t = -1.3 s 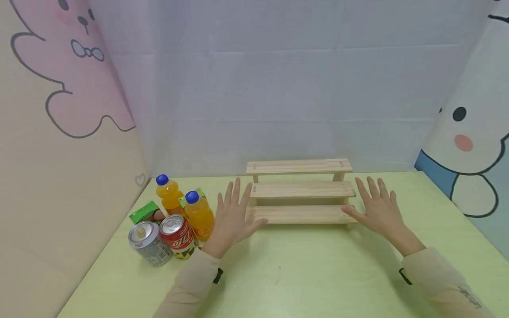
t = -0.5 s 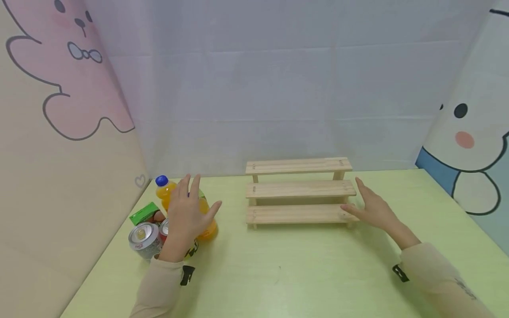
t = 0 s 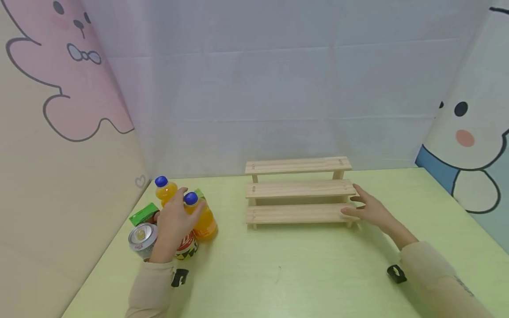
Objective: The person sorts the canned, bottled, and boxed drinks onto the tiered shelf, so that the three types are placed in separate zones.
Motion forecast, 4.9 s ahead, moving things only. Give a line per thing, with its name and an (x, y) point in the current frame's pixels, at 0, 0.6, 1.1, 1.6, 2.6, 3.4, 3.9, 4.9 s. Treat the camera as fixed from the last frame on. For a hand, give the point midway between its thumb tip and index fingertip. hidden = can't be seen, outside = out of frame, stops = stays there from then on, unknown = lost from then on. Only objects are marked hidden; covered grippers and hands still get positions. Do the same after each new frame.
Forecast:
orange soda bottle with blue cap: (202, 218) (201, 218) (203, 218) (211, 207) (247, 193) (269, 184) (280, 181) (298, 168)
left hand: (193, 195) (194, 198) (196, 195) (203, 186) (241, 169) (266, 159) (277, 156) (298, 143)

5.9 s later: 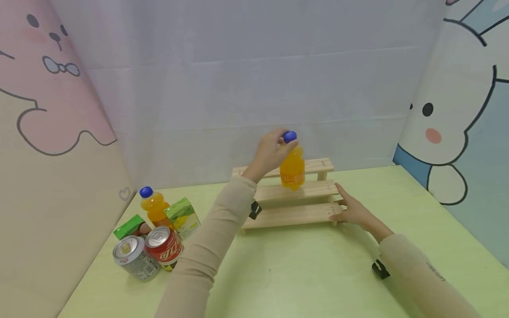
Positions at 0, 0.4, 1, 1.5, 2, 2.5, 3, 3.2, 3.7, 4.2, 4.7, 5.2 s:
orange soda bottle with blue cap: (292, 163) (294, 158) (296, 154) (297, 150) (297, 148) stops
left hand: (294, 139) (296, 134) (299, 131) (301, 126) (301, 123) (302, 121) (301, 123) (299, 123) (292, 132) (287, 138) (282, 148) (274, 159)

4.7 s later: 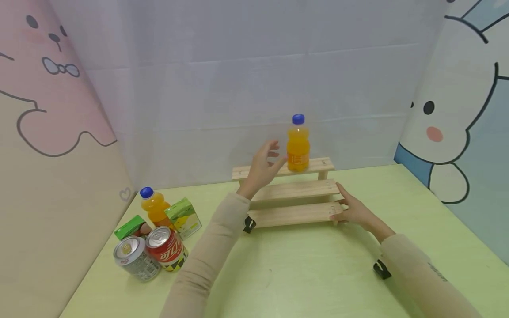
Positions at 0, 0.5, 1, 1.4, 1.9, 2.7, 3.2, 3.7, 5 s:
left hand: (282, 148) (274, 158) (266, 169) (258, 179) (245, 192) (214, 197) (182, 190) (154, 188) (146, 189)

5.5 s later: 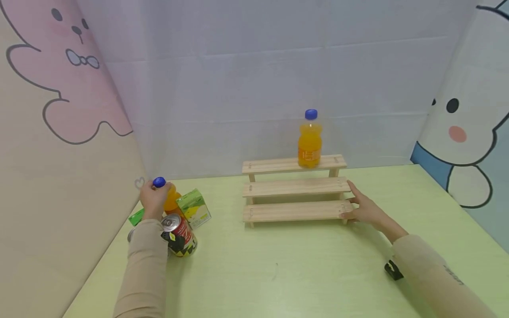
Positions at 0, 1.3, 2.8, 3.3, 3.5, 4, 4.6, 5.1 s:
orange soda bottle with blue cap: (170, 199) (168, 188) (180, 165) (188, 162) (191, 161) (199, 161) (209, 162) (220, 160)
left hand: (162, 183) (161, 171) (171, 144) (180, 140) (184, 140) (192, 140) (205, 141) (215, 140)

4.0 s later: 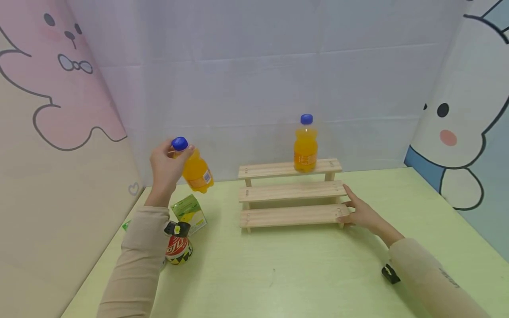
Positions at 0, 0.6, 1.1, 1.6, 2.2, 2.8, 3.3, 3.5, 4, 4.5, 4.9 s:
orange soda bottle with blue cap: (195, 167) (205, 168) (216, 166) (222, 163) (230, 159) (238, 158) (245, 156) (246, 155) (250, 154) (253, 152) (259, 150)
left hand: (188, 145) (201, 145) (211, 145) (219, 142) (228, 138) (237, 137) (243, 137) (244, 135) (249, 132) (254, 129) (260, 128)

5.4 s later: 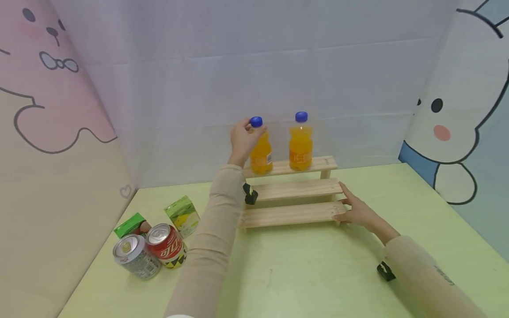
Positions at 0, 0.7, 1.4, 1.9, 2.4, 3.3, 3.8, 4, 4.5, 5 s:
left hand: (262, 124) (265, 123) (254, 126) (251, 133) (251, 145) (243, 175) (236, 186) (232, 191) (214, 202) (196, 209)
right hand: (335, 199) (335, 199) (335, 199) (335, 199) (335, 200) (335, 201) (333, 209) stops

